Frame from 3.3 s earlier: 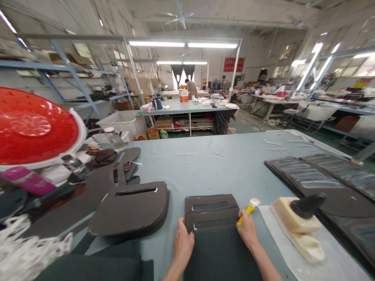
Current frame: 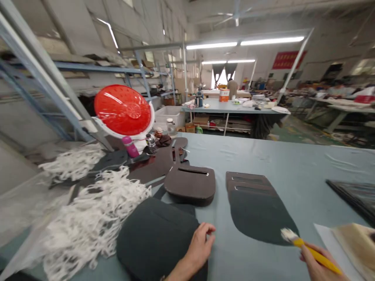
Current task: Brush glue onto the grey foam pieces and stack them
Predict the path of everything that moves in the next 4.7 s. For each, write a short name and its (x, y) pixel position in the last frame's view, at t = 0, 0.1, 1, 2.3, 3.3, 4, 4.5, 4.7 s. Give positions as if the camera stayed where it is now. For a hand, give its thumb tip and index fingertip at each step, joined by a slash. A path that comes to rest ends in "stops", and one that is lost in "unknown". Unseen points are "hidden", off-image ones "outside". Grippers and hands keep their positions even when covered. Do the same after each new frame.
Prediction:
yellow-handled glue brush: hidden hidden (175, 160) (207, 201) (173, 166) (211, 179) (200, 183) (192, 181)
left hand: (209, 243)/(213, 237) (194, 222)/(198, 217) (169, 196)/(173, 187) (165, 179)/(169, 177) (168, 184)/(171, 179) (188, 180)/(190, 179) (184, 171)/(188, 172) (180, 173)/(185, 174)

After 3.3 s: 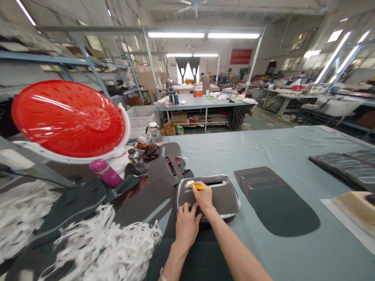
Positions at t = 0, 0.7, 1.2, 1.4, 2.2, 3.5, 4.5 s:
yellow-handled glue brush: (195, 186) (247, 191) (249, 204) (238, 205) (263, 203) (331, 203) (316, 195)
grey slotted foam piece: (212, 197) (205, 198) (220, 197) (216, 195) (194, 201) (284, 221) (281, 213)
left hand: (198, 214)/(198, 205) (220, 199)/(220, 197) (223, 194)/(222, 191) (221, 198)/(222, 196) (188, 208)/(189, 190) (281, 217)/(271, 217) (269, 210)/(263, 202)
right hand: (197, 185)/(196, 184) (245, 193)/(241, 190) (241, 204)/(237, 201) (230, 207)/(230, 203) (239, 206)/(248, 201) (320, 207)/(322, 204) (309, 199)/(309, 198)

